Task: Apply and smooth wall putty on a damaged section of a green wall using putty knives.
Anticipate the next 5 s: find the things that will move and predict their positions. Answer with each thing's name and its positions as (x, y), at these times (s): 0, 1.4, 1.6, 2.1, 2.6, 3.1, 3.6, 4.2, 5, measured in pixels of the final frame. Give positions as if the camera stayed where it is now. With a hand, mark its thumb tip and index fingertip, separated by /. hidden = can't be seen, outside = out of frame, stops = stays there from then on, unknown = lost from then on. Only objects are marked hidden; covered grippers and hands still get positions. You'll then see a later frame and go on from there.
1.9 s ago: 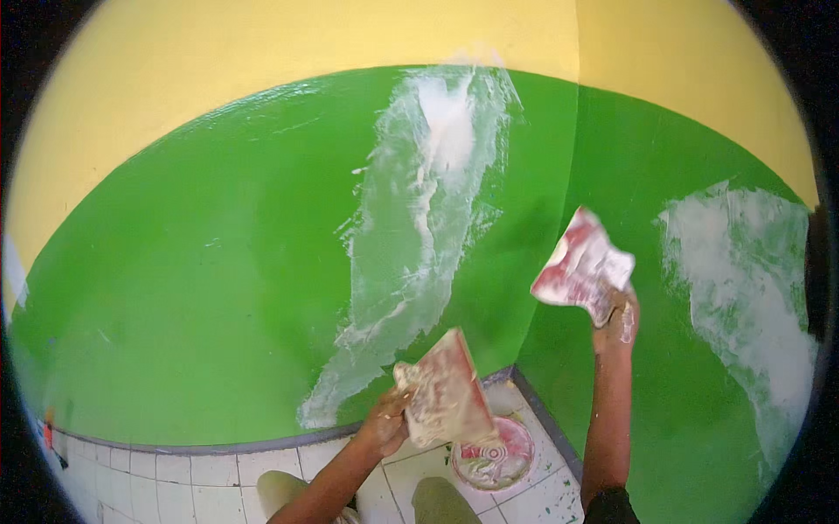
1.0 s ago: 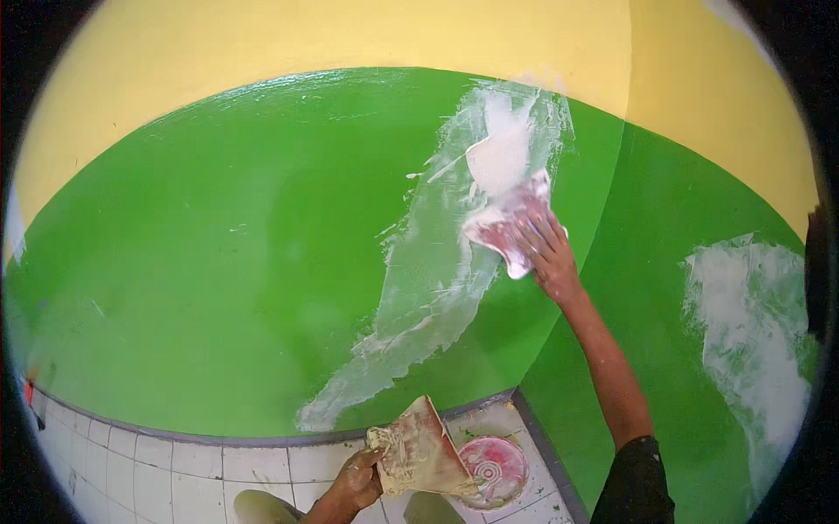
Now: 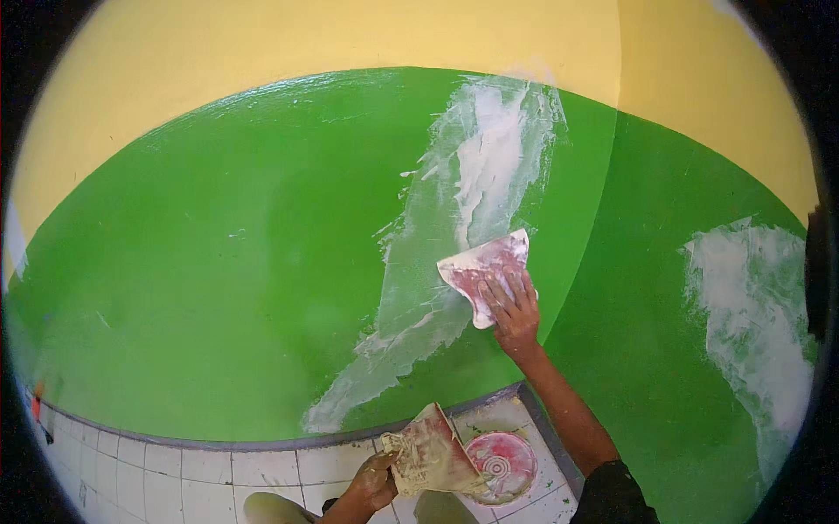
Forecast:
red putty-smeared scraper: (488, 271) (470, 262) (481, 307) (480, 306) (541, 132) (457, 304) (506, 365) (501, 429) (511, 436)
red scraper caked with putty: (430, 455) (422, 447) (422, 447) (424, 444) (429, 441) (424, 440) (410, 430) (434, 417) (421, 421)
left hand: (397, 452)/(411, 446) (389, 443)/(402, 437) (393, 443)/(406, 439) (390, 441)/(403, 434) (397, 436)/(408, 429) (390, 435)/(404, 427) (383, 432)/(394, 424) (406, 422)/(413, 412) (410, 442)/(406, 434)
right hand: (501, 304)/(486, 282) (481, 286)/(467, 268) (491, 336)/(480, 319) (487, 331)/(478, 316) (555, 187)/(549, 151) (458, 338)/(450, 318) (519, 393)/(522, 377) (503, 436)/(503, 429) (531, 440)/(524, 437)

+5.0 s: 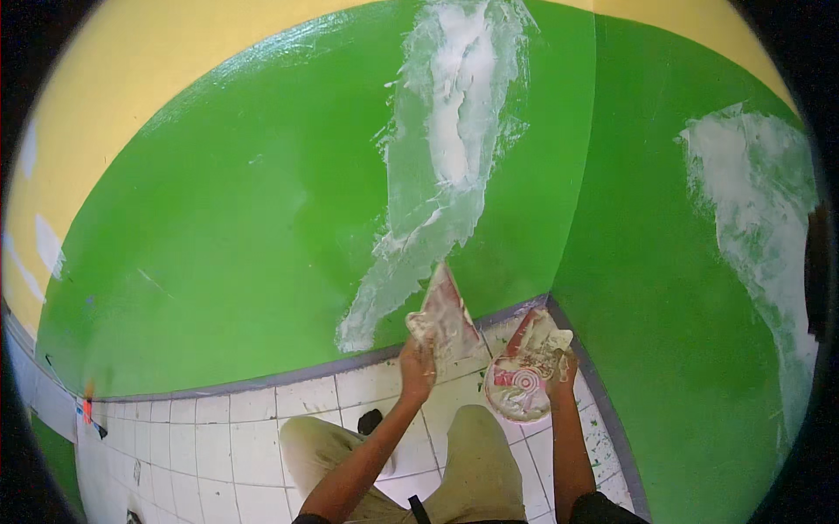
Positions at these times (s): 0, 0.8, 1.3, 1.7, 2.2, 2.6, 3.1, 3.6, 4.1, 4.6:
red putty-smeared scraper: (537, 343) (563, 328) (547, 367) (533, 362) (536, 367) (520, 390) (565, 389) (547, 384) (528, 389) (526, 388)
red scraper caked with putty: (443, 318) (481, 365) (466, 381) (470, 383) (476, 378) (470, 378) (470, 383) (461, 381) (464, 382) (467, 383)
left hand: (432, 339)/(430, 332) (469, 381)/(472, 363) (453, 379)/(456, 379) (456, 379)/(455, 379) (466, 376)/(465, 375) (457, 374)/(457, 376) (457, 374)/(458, 377) (448, 373)/(449, 372) (453, 373)/(456, 370) (456, 375)/(457, 372)
right hand: (556, 348)/(550, 344) (585, 336)/(575, 327) (556, 371)/(560, 360) (542, 372)/(539, 358) (540, 379)/(532, 368) (537, 397)/(525, 391) (571, 382)/(577, 371) (554, 379)/(563, 361) (536, 384)/(546, 369) (537, 380)/(545, 366)

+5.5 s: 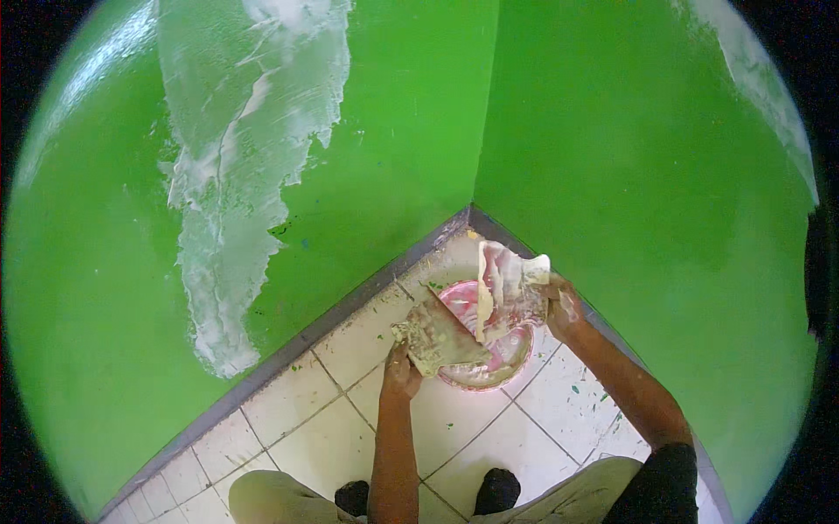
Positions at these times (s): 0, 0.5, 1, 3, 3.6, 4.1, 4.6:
red putty-smeared scraper: (509, 288) (516, 285) (498, 297) (499, 290) (521, 230) outside (251, 183)
red scraper caked with putty: (437, 335) (447, 302) (425, 292) (468, 298) (460, 325) (490, 350) (490, 339)
left hand: (410, 336)/(418, 326) (424, 321)/(426, 296) (410, 314)/(407, 289) (455, 341)/(456, 311) (450, 353)/(440, 329) (470, 362)/(470, 339) (478, 373)/(470, 344)
right hand: (549, 279)/(532, 276) (538, 298)/(539, 286) (535, 323)/(513, 307) (508, 291)/(508, 286) (557, 229)/(531, 217) (363, 46)/(360, 5) (298, 234)/(270, 208)

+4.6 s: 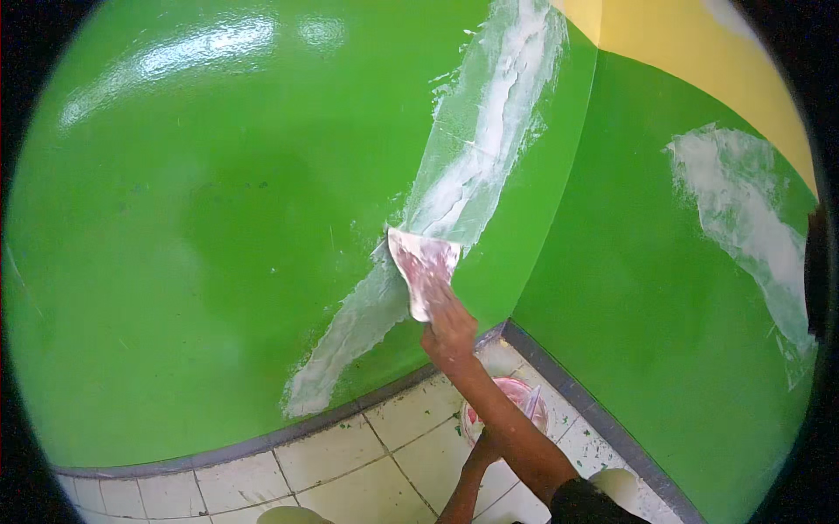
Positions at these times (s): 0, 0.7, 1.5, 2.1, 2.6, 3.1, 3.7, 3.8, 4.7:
red putty-smeared scraper: (422, 263) (414, 289) (460, 234) (391, 292) (395, 263) (476, 280) (352, 299) (423, 308) (369, 330)
red scraper caked with putty: (528, 409) (514, 408) (507, 432) (477, 401) (439, 385) (359, 420) (301, 429) (321, 419) (297, 466)
left hand: (519, 433)/(511, 414) (501, 428)/(501, 412) (504, 424)/(500, 409) (462, 414)/(458, 402) (415, 402)/(415, 393) (347, 414)/(353, 407) (291, 411)/(296, 402) (303, 415)/(309, 406) (281, 453)/(281, 443)
right hand: (445, 308)/(438, 285) (430, 325)/(425, 305) (480, 276)/(467, 249) (401, 338)/(393, 312) (417, 319)/(413, 293) (465, 310)/(477, 289) (348, 340)/(369, 303) (396, 332)/(416, 304) (347, 370)/(362, 342)

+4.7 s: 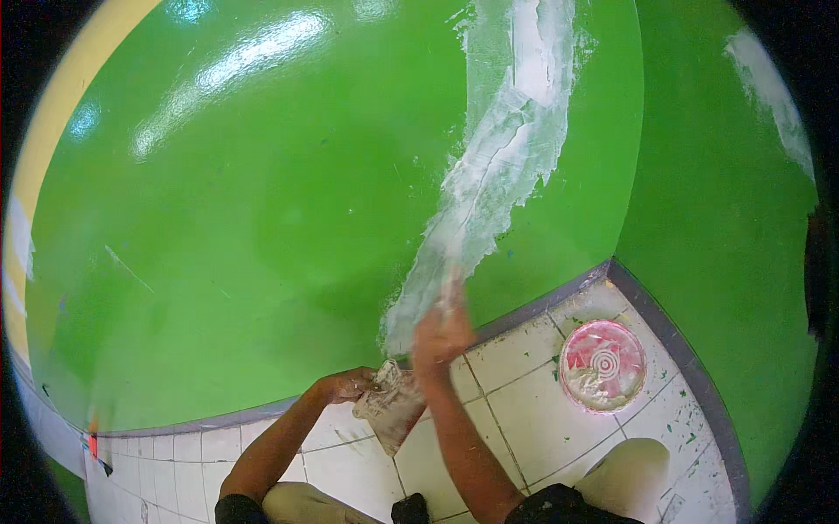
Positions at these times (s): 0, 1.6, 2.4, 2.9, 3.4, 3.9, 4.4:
red putty-smeared scraper: (454, 262) (426, 288) (434, 320) (458, 327) (425, 339) (429, 340) (416, 350)
red scraper caked with putty: (392, 405) (391, 402) (375, 421) (373, 420) (352, 427) (354, 427) (362, 431)
left hand: (378, 391)/(381, 383) (369, 396)/(381, 384) (355, 418)/(370, 408) (364, 403)/(367, 397) (343, 417)/(351, 401) (348, 415)/(352, 406) (356, 414)/(364, 400)
right hand: (433, 302)/(447, 274) (434, 327)/(426, 304) (412, 353)/(425, 333) (427, 352)/(444, 334) (398, 364)/(415, 346) (404, 365)/(418, 352) (402, 367)/(412, 353)

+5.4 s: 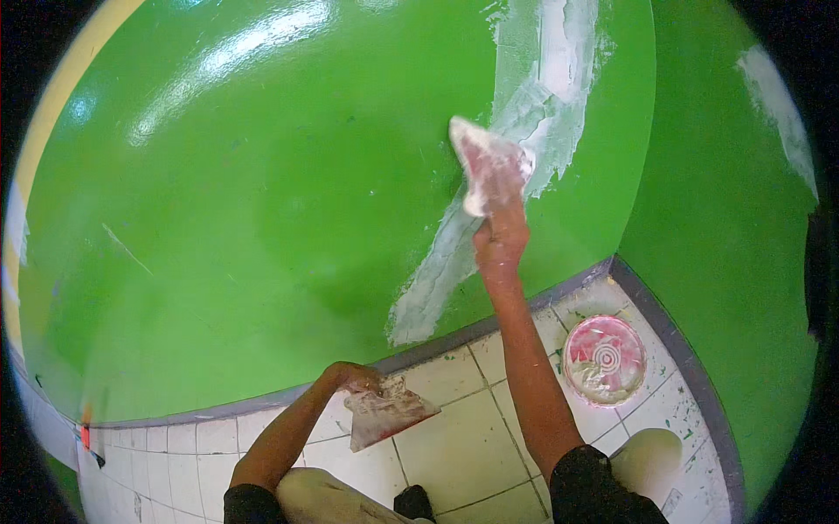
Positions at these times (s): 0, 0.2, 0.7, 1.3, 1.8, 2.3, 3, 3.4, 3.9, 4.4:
red putty-smeared scraper: (489, 164) (460, 260) (543, 144) (541, 206) (468, 255) (614, 279) (605, 324) (632, 301) (588, 310) (577, 317)
red scraper caked with putty: (385, 411) (396, 409) (403, 410) (424, 405) (430, 403) (515, 317) (544, 295) (543, 286) (547, 290) (573, 292)
left hand: (378, 399)/(381, 386) (386, 401)/(387, 389) (400, 395)/(399, 389) (409, 397)/(416, 388) (431, 382)/(429, 374) (500, 318)/(505, 316) (519, 294)/(529, 286) (522, 289)/(526, 279) (530, 290)/(533, 283) (535, 318)/(534, 301)
right hand: (494, 223)/(493, 186) (459, 299)/(450, 268) (542, 201)/(541, 168) (535, 253)/(535, 225) (487, 288)/(475, 269) (624, 299)/(627, 288) (607, 340)/(605, 322) (645, 327)/(647, 312) (612, 319)/(601, 318) (602, 317)/(602, 315)

